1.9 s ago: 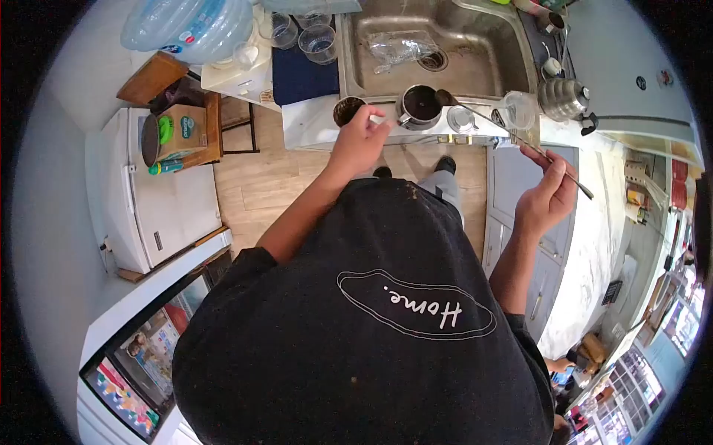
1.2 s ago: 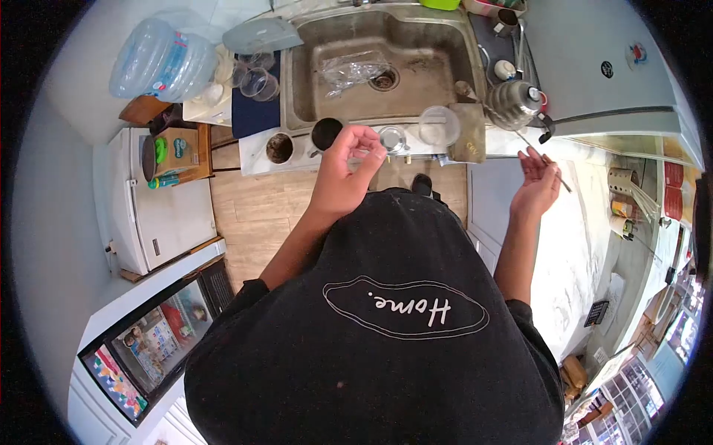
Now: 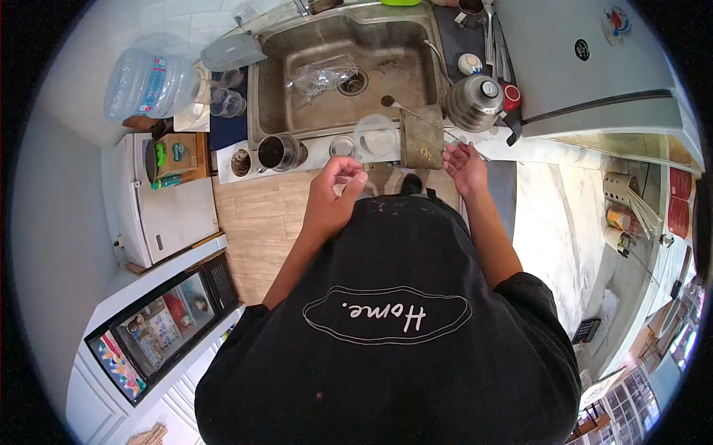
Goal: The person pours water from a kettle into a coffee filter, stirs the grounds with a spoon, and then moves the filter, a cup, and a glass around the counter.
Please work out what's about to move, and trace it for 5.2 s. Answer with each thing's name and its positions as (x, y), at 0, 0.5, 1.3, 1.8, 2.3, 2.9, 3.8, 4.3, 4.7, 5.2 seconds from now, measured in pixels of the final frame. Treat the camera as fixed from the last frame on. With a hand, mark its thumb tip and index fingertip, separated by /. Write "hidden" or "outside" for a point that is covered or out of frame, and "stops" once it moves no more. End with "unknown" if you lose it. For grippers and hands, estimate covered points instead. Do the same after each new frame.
steel gooseneck kettle: (475, 103) (475, 103) (475, 104) (480, 106) (471, 149) (340, 199) (316, 221) (319, 228) (315, 225) (312, 221)
left hand: (363, 175)/(359, 168) (374, 166)/(370, 158) (384, 160)/(380, 151) (370, 170)/(366, 159) (331, 184)/(329, 175) (246, 193)/(243, 182) (263, 176)/(260, 162) (266, 171)/(265, 164) (266, 166)/(273, 166) (270, 162)/(278, 168)
right hand: (472, 144)/(457, 144) (482, 154)/(472, 157) (497, 116)/(503, 125) (504, 120)/(509, 132) (511, 172)/(515, 191) (363, 220)/(373, 241) (327, 240)/(336, 258) (332, 248)/(340, 269) (326, 247)/(336, 267) (327, 245)/(333, 265)

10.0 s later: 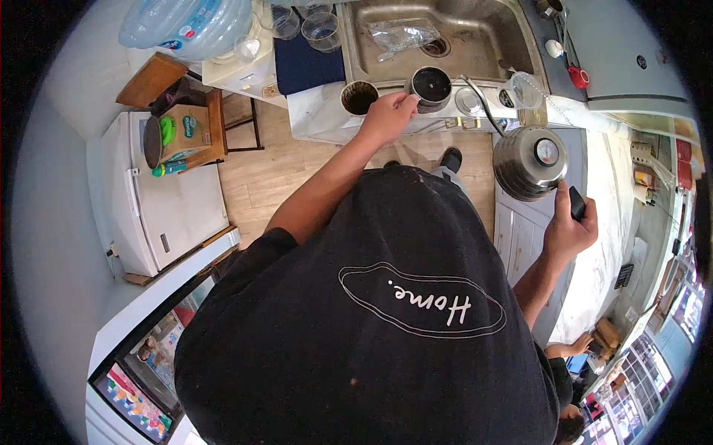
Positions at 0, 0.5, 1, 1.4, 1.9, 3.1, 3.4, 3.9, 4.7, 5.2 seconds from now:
steel gooseneck kettle: (530, 162) (529, 165) (528, 166) (529, 166) (524, 163) (523, 143) (527, 144) (529, 154) (523, 152) (523, 150)
right hand: (562, 182)/(565, 200) (562, 186)/(565, 204) (561, 188)/(565, 205) (562, 187)/(565, 208) (559, 184)/(564, 205) (558, 160)/(564, 178) (562, 161)/(567, 179) (562, 171)/(567, 190) (557, 169)/(564, 186) (558, 166)/(563, 185)

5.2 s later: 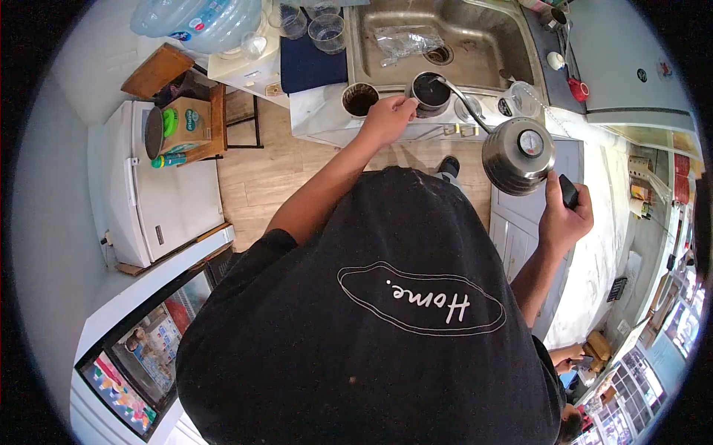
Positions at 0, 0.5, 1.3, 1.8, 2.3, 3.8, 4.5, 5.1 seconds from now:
right hand: (552, 172)/(557, 191) (551, 164)/(555, 180) (553, 167)/(557, 185) (554, 165)/(558, 185) (555, 166)/(560, 185) (559, 158)/(563, 178) (557, 158)/(561, 174) unknown

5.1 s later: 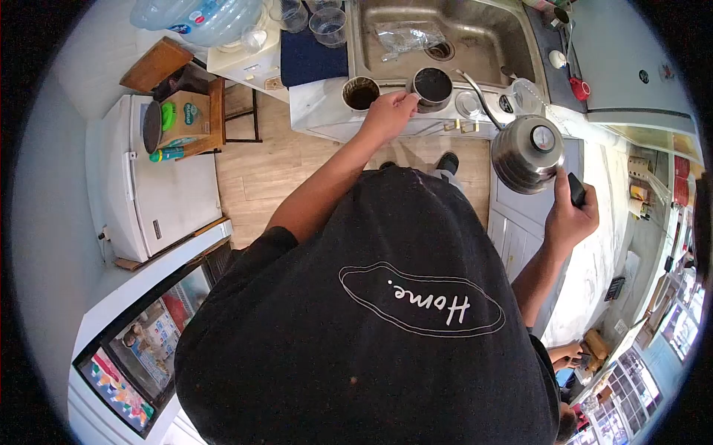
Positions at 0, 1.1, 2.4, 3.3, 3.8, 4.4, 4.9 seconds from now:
steel gooseneck kettle: hidden (517, 148) (516, 149) (522, 113) (580, 80) (576, 86) (569, 85)
left hand: (414, 98)/(412, 109) (415, 98)/(412, 111) (414, 97)/(413, 110) (392, 100)/(381, 89) (515, 83)/(503, 66) (545, 105)/(536, 94) (557, 106)/(548, 96)

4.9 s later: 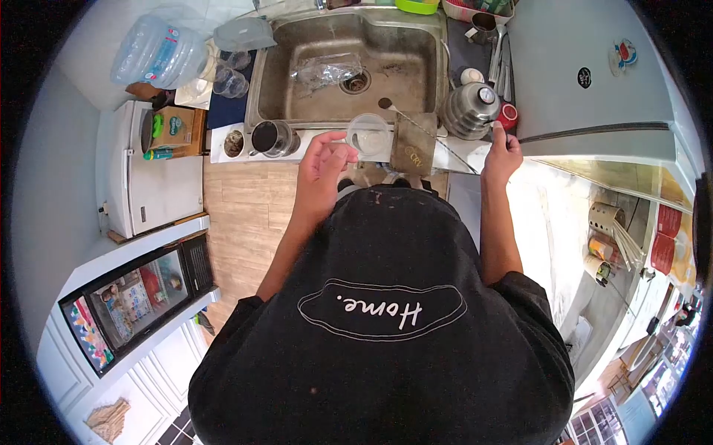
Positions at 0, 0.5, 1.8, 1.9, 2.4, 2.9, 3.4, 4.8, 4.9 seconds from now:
long metal bar spoon: (430, 135) (430, 135) (422, 125) (418, 114) (308, 121) (266, 156) (262, 160) (243, 175) (239, 175)
left hand: (342, 148)/(344, 136) (350, 147)/(354, 134) (339, 158)/(343, 149) (335, 160)/(339, 153) (273, 174)/(277, 167) (246, 167)/(243, 156) (254, 160)/(254, 147) (256, 150)/(263, 151) (255, 150)/(263, 152)
right hand: (498, 124)/(496, 139) (491, 133)/(510, 135) (442, 149)/(443, 145) (444, 146)/(445, 140) (360, 141)/(360, 133) (307, 167)/(309, 160) (299, 175)/(303, 169) (266, 179)/(267, 168) (259, 176)/(262, 167)

